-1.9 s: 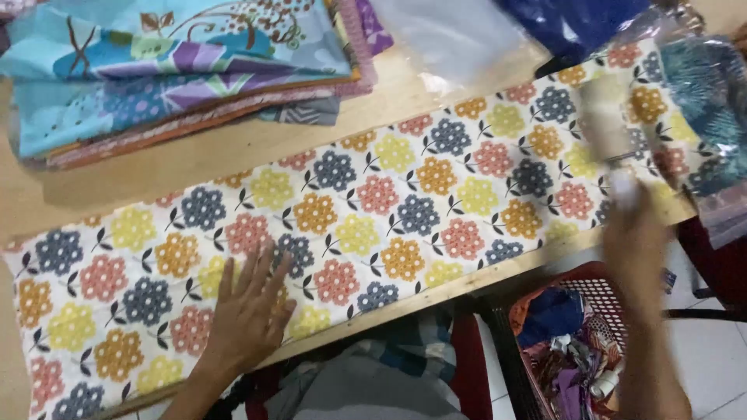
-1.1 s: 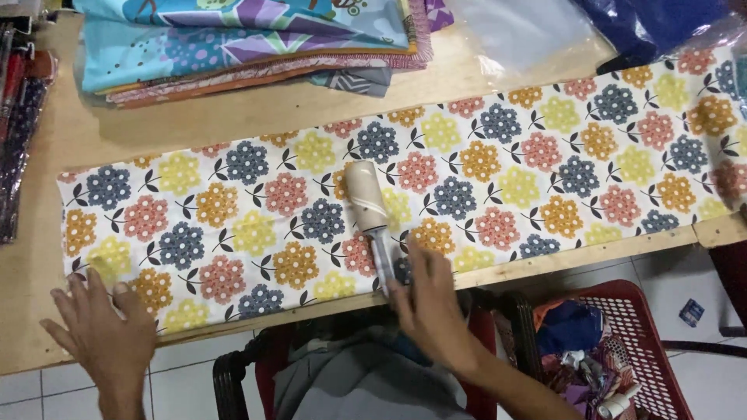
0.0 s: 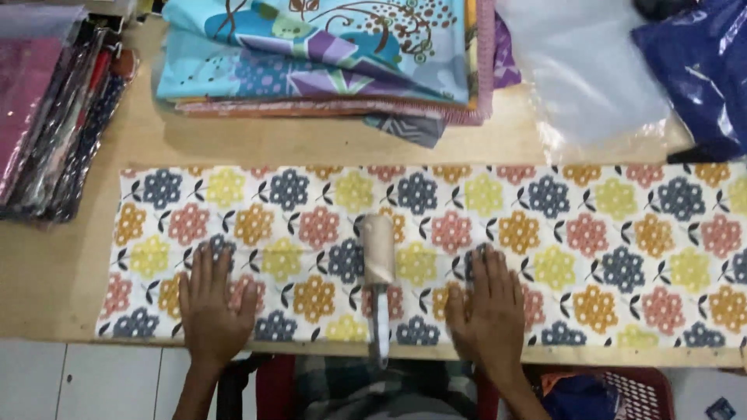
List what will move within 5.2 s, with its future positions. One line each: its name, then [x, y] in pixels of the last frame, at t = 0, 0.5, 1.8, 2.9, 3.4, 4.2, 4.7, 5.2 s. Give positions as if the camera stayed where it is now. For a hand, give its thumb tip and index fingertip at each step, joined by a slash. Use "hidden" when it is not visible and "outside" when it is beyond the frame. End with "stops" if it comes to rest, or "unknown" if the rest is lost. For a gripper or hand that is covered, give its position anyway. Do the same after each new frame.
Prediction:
lint roller with beige roll and grey-white handle: [378, 268] [378, 268] [431, 304] [339, 289] [233, 286] [120, 300] [112, 308] [171, 303]
left hand: [251, 285]/[224, 246] [361, 346]/[342, 322] [429, 360]/[408, 353] [343, 343]/[331, 359] [249, 339]/[234, 358] [136, 343]/[123, 371] [126, 350]/[125, 377] [202, 365]/[200, 383]
right hand: [453, 288]/[477, 250] [456, 297]/[476, 262] [471, 298]/[486, 252] [470, 289]/[484, 247] [471, 290]/[484, 247] [471, 298]/[483, 252] stops

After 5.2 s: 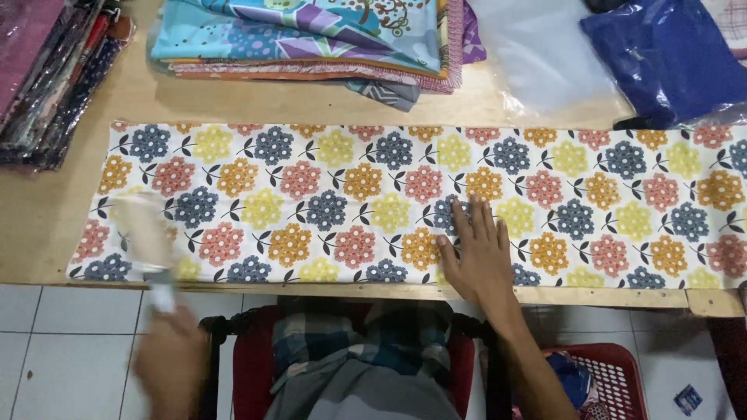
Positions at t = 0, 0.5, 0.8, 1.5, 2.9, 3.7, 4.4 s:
lint roller with beige roll and grey-white handle: [151, 249] [387, 279] [365, 274] [328, 274] [196, 265] [87, 270] [145, 234]
left hand: [179, 310]/[176, 331] [380, 330]/[368, 341] [361, 325]/[351, 341] [324, 322]/[319, 341] [208, 313]/[190, 336] [105, 314]/[91, 346] [166, 288]/[172, 313]

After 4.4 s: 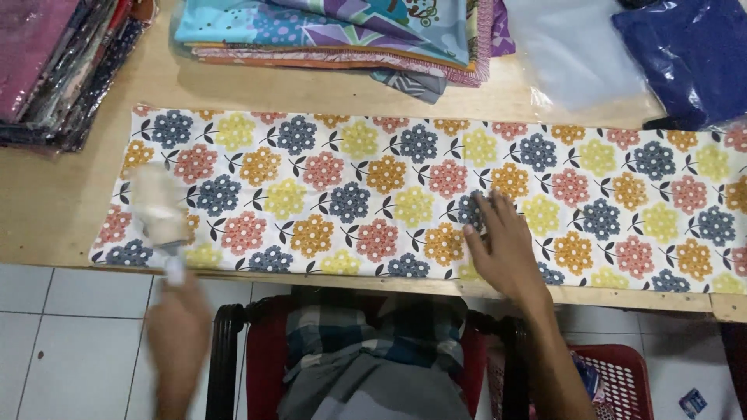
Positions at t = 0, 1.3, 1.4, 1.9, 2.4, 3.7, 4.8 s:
lint roller with beige roll and grey-white handle: [165, 222] [431, 227] [426, 228] [367, 214] [357, 212] [163, 201] [384, 178]
left hand: [186, 276]/[190, 301] [436, 272]/[416, 274] [428, 272]/[410, 282] [375, 257]/[360, 271] [358, 256]/[331, 254] [177, 232]/[163, 264] [381, 224]/[370, 223]
right hand: [466, 225]/[477, 190] [487, 213]/[502, 183] [488, 214]/[501, 183] [488, 211]/[501, 180] [487, 211]/[500, 182] [455, 167]/[461, 132] [455, 171]/[459, 137]

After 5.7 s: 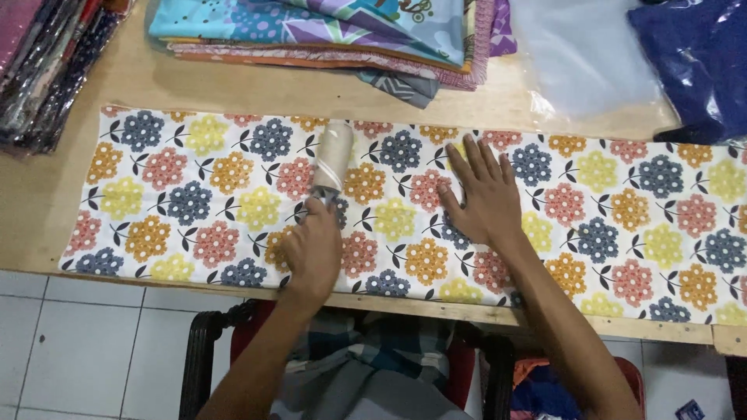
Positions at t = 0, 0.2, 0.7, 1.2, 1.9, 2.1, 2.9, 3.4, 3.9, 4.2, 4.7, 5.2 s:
lint roller with beige roll and grey-white handle: [330, 171] [295, 167] [223, 155] [176, 151] [96, 158] [92, 156] [311, 218] [205, 204] [89, 208] [83, 204] [363, 184] [430, 186]
left hand: [333, 210]/[321, 219] [298, 200]/[283, 210] [230, 192]/[210, 200] [181, 183]/[160, 188] [110, 189]/[74, 190] [101, 185]/[83, 195] [312, 259]/[285, 251] [214, 241]/[193, 251] [102, 239]/[78, 255] [96, 234]/[71, 248] [354, 245]/[348, 260] [424, 222]/[409, 225]
right hand: [439, 183]/[446, 147] [438, 184]/[445, 147] [440, 185]/[447, 147] [441, 184]/[449, 144] [440, 187]/[448, 148] [437, 186]/[446, 146] [439, 185]/[446, 148] [438, 185]/[449, 147] [438, 184]/[447, 143] [437, 186]/[447, 147] [446, 182]/[451, 147] [462, 181]/[462, 142]

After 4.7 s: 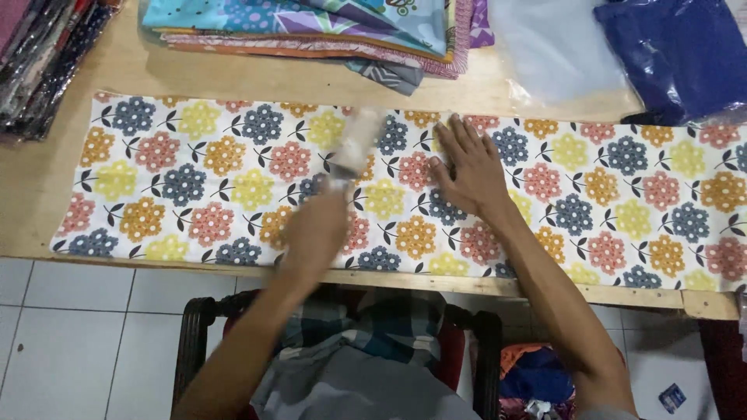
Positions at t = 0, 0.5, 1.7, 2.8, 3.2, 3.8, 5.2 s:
lint roller with beige roll and grey-white handle: [351, 157] [415, 160] [167, 104] [202, 124] [339, 191] [258, 166] [264, 205]
left hand: [344, 215]/[338, 232] [411, 196]/[396, 199] [175, 132]/[152, 142] [202, 172]/[190, 175] [337, 229]/[317, 230] [263, 202]/[243, 208] [263, 245]/[251, 246]
right hand: [431, 156]/[434, 125] [445, 156]/[444, 121] stops

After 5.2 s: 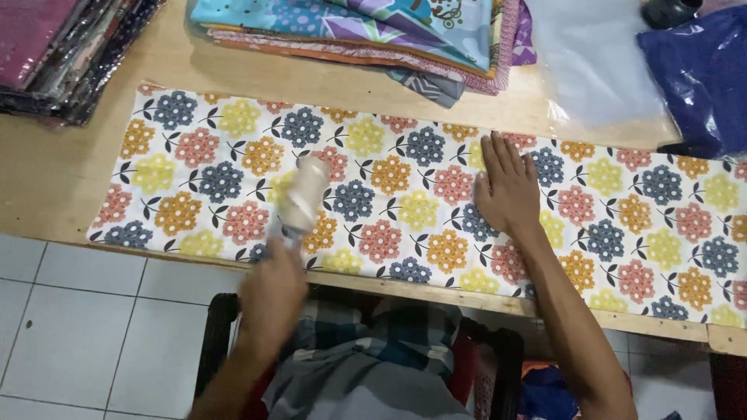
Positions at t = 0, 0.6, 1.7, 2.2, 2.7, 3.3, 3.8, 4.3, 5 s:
lint roller with beige roll and grey-white handle: [299, 211] [294, 223] [148, 209] [69, 214] [370, 258] [368, 259] [298, 240] [176, 228] [110, 229]
left hand: [297, 252]/[283, 251] [298, 260]/[283, 270] [159, 242]/[126, 250] [82, 243]/[62, 265] [363, 296]/[350, 290] [364, 293]/[351, 297] [295, 274]/[286, 288] [178, 261]/[168, 281] [114, 260]/[105, 283]

